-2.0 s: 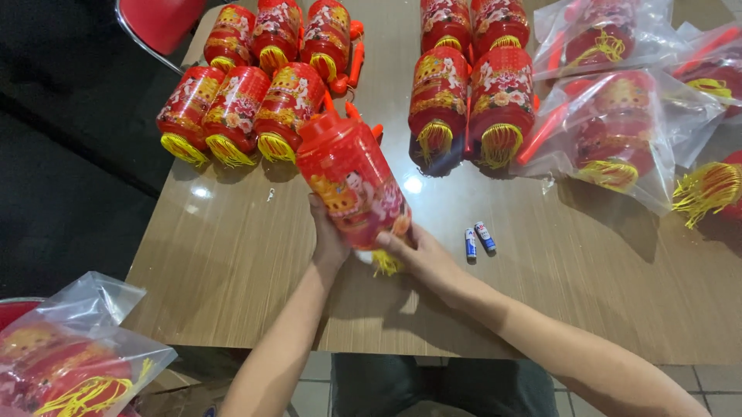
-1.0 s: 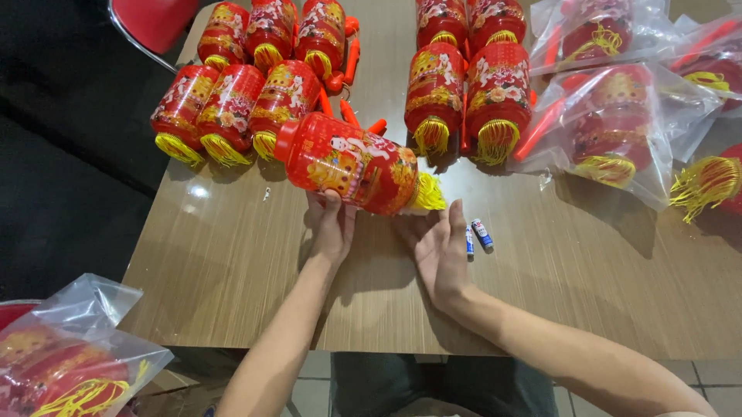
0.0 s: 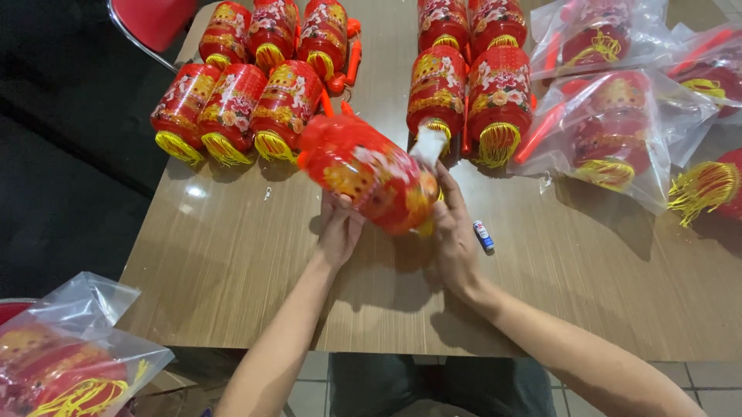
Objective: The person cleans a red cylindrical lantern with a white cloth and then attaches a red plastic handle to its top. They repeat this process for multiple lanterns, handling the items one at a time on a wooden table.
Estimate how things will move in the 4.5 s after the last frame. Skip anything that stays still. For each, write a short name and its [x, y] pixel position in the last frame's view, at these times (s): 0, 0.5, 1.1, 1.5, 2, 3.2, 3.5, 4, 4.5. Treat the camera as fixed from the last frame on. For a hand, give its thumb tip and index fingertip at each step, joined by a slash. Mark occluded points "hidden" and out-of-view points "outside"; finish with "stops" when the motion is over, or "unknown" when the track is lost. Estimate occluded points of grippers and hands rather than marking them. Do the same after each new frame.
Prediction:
red lantern with yellow tassel: [369, 174] [385, 231] [373, 246] [383, 242] [364, 239] [329, 227] [330, 225] [335, 232] [302, 218]
white cloth: [428, 147] [431, 154] [423, 166] [448, 165] hidden hidden [392, 207] [400, 216] [413, 216]
left hand: [344, 190]/[341, 159] [365, 216]/[391, 184] [347, 245]/[367, 213] [342, 263]/[359, 229] [340, 271]/[353, 235] [332, 267]/[337, 228] [338, 268]/[340, 228] [333, 267]/[331, 226] [327, 267]/[322, 224]
right hand: [441, 204]/[440, 163] [445, 186]/[433, 177] [426, 180]/[424, 164] [435, 163]/[439, 161] [398, 212]/[396, 161] [415, 199]/[389, 202] [412, 223]/[389, 205] [403, 218]/[391, 199] [413, 201]/[406, 201]

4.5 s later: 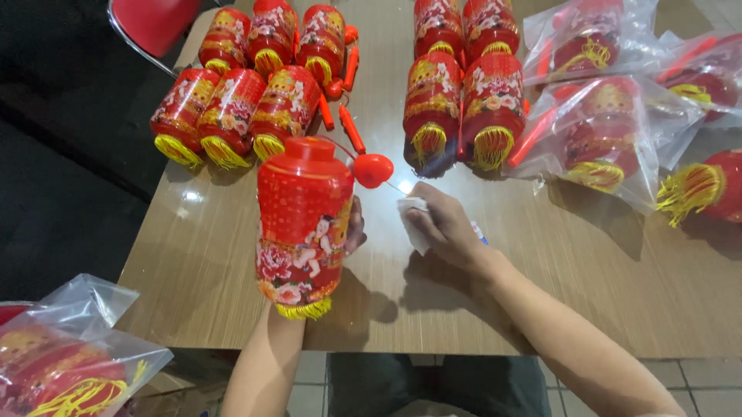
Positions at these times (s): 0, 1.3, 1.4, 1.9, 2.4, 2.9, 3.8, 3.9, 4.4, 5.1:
red lantern with yellow tassel: [303, 225] [307, 213] [303, 211] [296, 194] [316, 203] [322, 207] stops
white cloth: [413, 222] [405, 232] [403, 234] [422, 203] [465, 199] [461, 211] [432, 212] [451, 210] [461, 182] [473, 208]
red plastic lantern handle: hidden [396, 207] [391, 212] [391, 192] [433, 197] [429, 205] [413, 205] [423, 204] [449, 211] [448, 215]
left hand: [327, 273]/[322, 231] [334, 230]/[316, 180] [338, 214]/[318, 163] [330, 207]/[305, 153] [410, 222]/[366, 137] [411, 209]/[406, 195] [407, 208]/[403, 195] [405, 205]/[401, 191] [421, 215]/[420, 202] [411, 215]/[417, 209]
right hand: [413, 207]/[406, 208] [391, 223]/[392, 223] [391, 220]/[391, 221] [413, 201]/[421, 226] [455, 203]/[458, 201] [458, 219]/[437, 193] [435, 225]/[423, 194] [454, 220]/[441, 194] [455, 203]/[460, 166] [450, 217]/[476, 219]

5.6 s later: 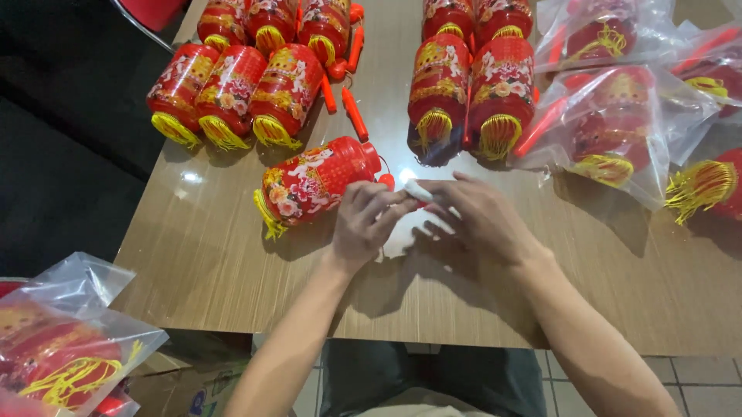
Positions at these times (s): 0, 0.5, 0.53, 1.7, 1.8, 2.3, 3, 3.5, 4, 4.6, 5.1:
white cloth: [417, 192] [440, 203] [434, 198] [428, 220] stops
red plastic lantern handle: [420, 204] [427, 174] [427, 175] [437, 202] [435, 201] [426, 202] [435, 200] [445, 201] [399, 196] [423, 212] [417, 203]
blue and white battery: [470, 237] [470, 237] [470, 237] [470, 237] [470, 237] [470, 237] [470, 237] [470, 237] [470, 237] [457, 204] hidden
left hand: [408, 202]/[414, 204] [390, 186]/[386, 171] [390, 186]/[387, 172] [410, 212]/[398, 201] [411, 212]/[397, 201] [417, 212]/[400, 199] [423, 212]/[408, 203] [427, 228]/[431, 194] [399, 205]/[409, 196] [429, 220]/[433, 203] [419, 212]/[423, 192]
right hand: [422, 208]/[420, 192] [442, 198]/[450, 183] [441, 206]/[448, 175] [433, 215]/[446, 190] [433, 225]/[436, 185] [434, 202]/[426, 189] [445, 204]/[447, 197] [434, 213]/[450, 164] [458, 230]/[465, 197] [457, 210]/[477, 189] [458, 211]/[479, 171]

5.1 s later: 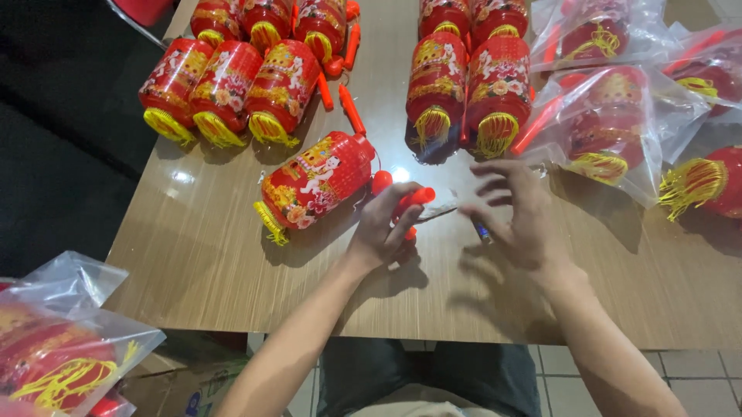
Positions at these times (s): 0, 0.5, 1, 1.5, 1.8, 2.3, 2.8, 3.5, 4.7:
red plastic lantern handle: [416, 199] [420, 202] [427, 210] [498, 194] [456, 202] [447, 205] [447, 209] [451, 209] [443, 212]
blue and white battery: [482, 231] [464, 189] [446, 206] hidden hidden hidden hidden hidden hidden
left hand: [419, 208]/[422, 188] [423, 210]/[426, 192] [428, 222]/[417, 191] [420, 215]/[425, 194] [417, 206]/[423, 185] [420, 207]/[429, 188] [421, 211]/[426, 195] [414, 212]/[424, 196] [420, 214]/[428, 200]
right hand: [459, 206]/[479, 166] [458, 200]/[471, 165] [429, 222]/[435, 191] [509, 160]/[499, 159] [443, 209]/[449, 176] [449, 213]/[436, 204] [447, 217]/[438, 209] [440, 214]/[444, 203] [432, 222]/[437, 198]

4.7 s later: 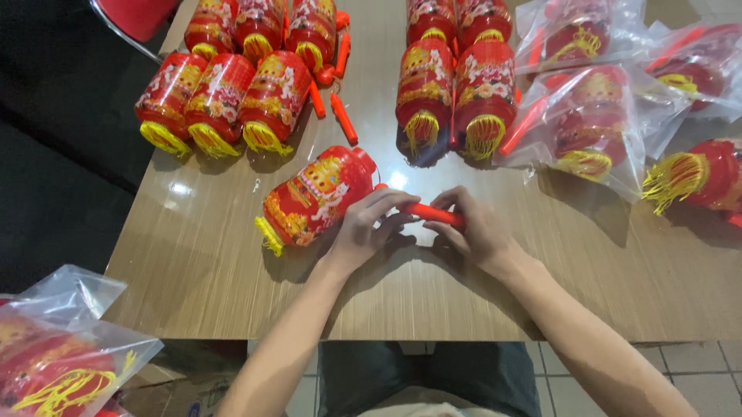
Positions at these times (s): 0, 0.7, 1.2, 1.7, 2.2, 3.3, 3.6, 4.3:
red lantern with yellow tassel: [317, 197] [317, 197] [317, 197] [317, 197] [317, 197] [317, 197] [317, 197] [340, 162]
red plastic lantern handle: [435, 214] [436, 207] [432, 202] [427, 203] [433, 206] [431, 214] [426, 222] [468, 189]
left hand: [412, 217]/[419, 202] [413, 214]/[418, 198] [408, 206]/[412, 190] [408, 206]/[413, 193] [411, 210]/[415, 193] [414, 215]/[411, 203] [418, 229]/[410, 214] [344, 192]/[317, 128]
right hand: [424, 225]/[429, 201] [436, 209]/[432, 186] [442, 205]/[440, 198] [451, 201]/[448, 215] [437, 216]/[436, 198] [447, 205]/[437, 226] [436, 232]/[421, 230] [471, 202]/[455, 201]

